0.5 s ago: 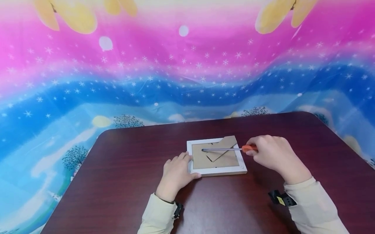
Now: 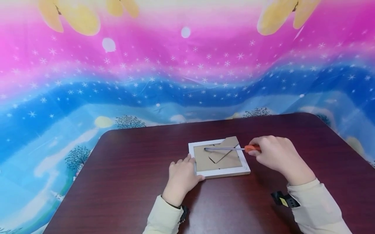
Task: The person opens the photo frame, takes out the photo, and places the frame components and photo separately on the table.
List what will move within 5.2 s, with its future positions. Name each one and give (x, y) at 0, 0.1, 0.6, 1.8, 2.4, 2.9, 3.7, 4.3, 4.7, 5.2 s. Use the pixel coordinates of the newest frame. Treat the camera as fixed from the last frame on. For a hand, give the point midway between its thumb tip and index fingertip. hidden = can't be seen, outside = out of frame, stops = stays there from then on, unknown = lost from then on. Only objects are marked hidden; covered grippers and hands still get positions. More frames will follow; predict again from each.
left hand: (201, 168) (202, 169) (200, 168) (200, 171) (203, 175) (204, 176) (203, 170) (204, 173) (207, 177) (210, 178)

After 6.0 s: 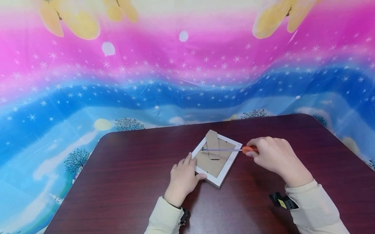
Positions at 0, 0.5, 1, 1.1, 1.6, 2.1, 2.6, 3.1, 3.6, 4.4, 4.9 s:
orange-handled screwdriver: (246, 150) (246, 150) (246, 150) (246, 150) (246, 150) (246, 151) (245, 152) (244, 152) (245, 152) (243, 144) (231, 138)
left hand: (203, 167) (203, 168) (204, 170) (204, 171) (207, 175) (209, 172) (203, 168) (206, 168) stops
right hand: (249, 152) (249, 152) (249, 152) (249, 152) (249, 152) (250, 153) (249, 155) (248, 154) (249, 153) (248, 142) (240, 137)

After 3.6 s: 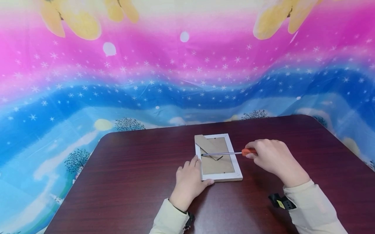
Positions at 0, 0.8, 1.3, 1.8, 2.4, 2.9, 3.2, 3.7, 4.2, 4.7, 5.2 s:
orange-handled screwdriver: (246, 152) (244, 144) (232, 138) (222, 137) (212, 140) (221, 136) (209, 141) (205, 119) (209, 140) (232, 137) (241, 142)
right hand: (249, 154) (248, 143) (240, 137) (235, 136) (222, 133) (230, 134) (219, 135) (204, 135) (218, 134) (239, 139) (245, 142)

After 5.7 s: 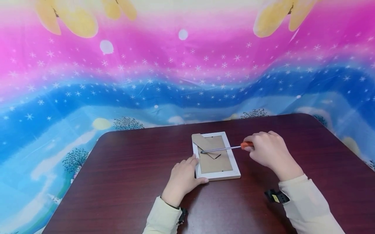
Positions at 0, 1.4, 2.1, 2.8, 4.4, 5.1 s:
orange-handled screwdriver: (245, 146) (274, 140) (293, 138) (307, 144) (308, 151) (308, 152)
right hand: (248, 146) (282, 140) (298, 139) (315, 146) (317, 155) (313, 151)

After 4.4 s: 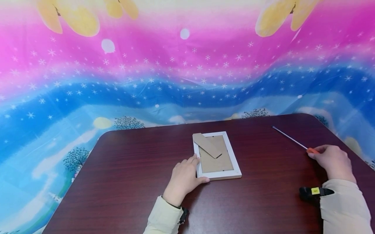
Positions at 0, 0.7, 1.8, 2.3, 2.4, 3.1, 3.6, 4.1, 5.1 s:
right hand: (318, 155) (314, 151) (288, 140) (266, 144) (261, 146) (244, 156) (239, 161) (237, 162) (232, 165)

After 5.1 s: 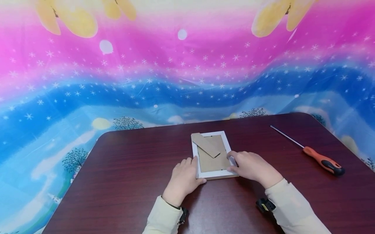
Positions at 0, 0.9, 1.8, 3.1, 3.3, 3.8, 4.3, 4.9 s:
left hand: (203, 169) (206, 169) (204, 159) (195, 158) (195, 158) (200, 154) stops
right hand: (230, 164) (229, 165) (237, 151) (233, 154) (233, 155) (232, 153) (233, 149) (234, 148)

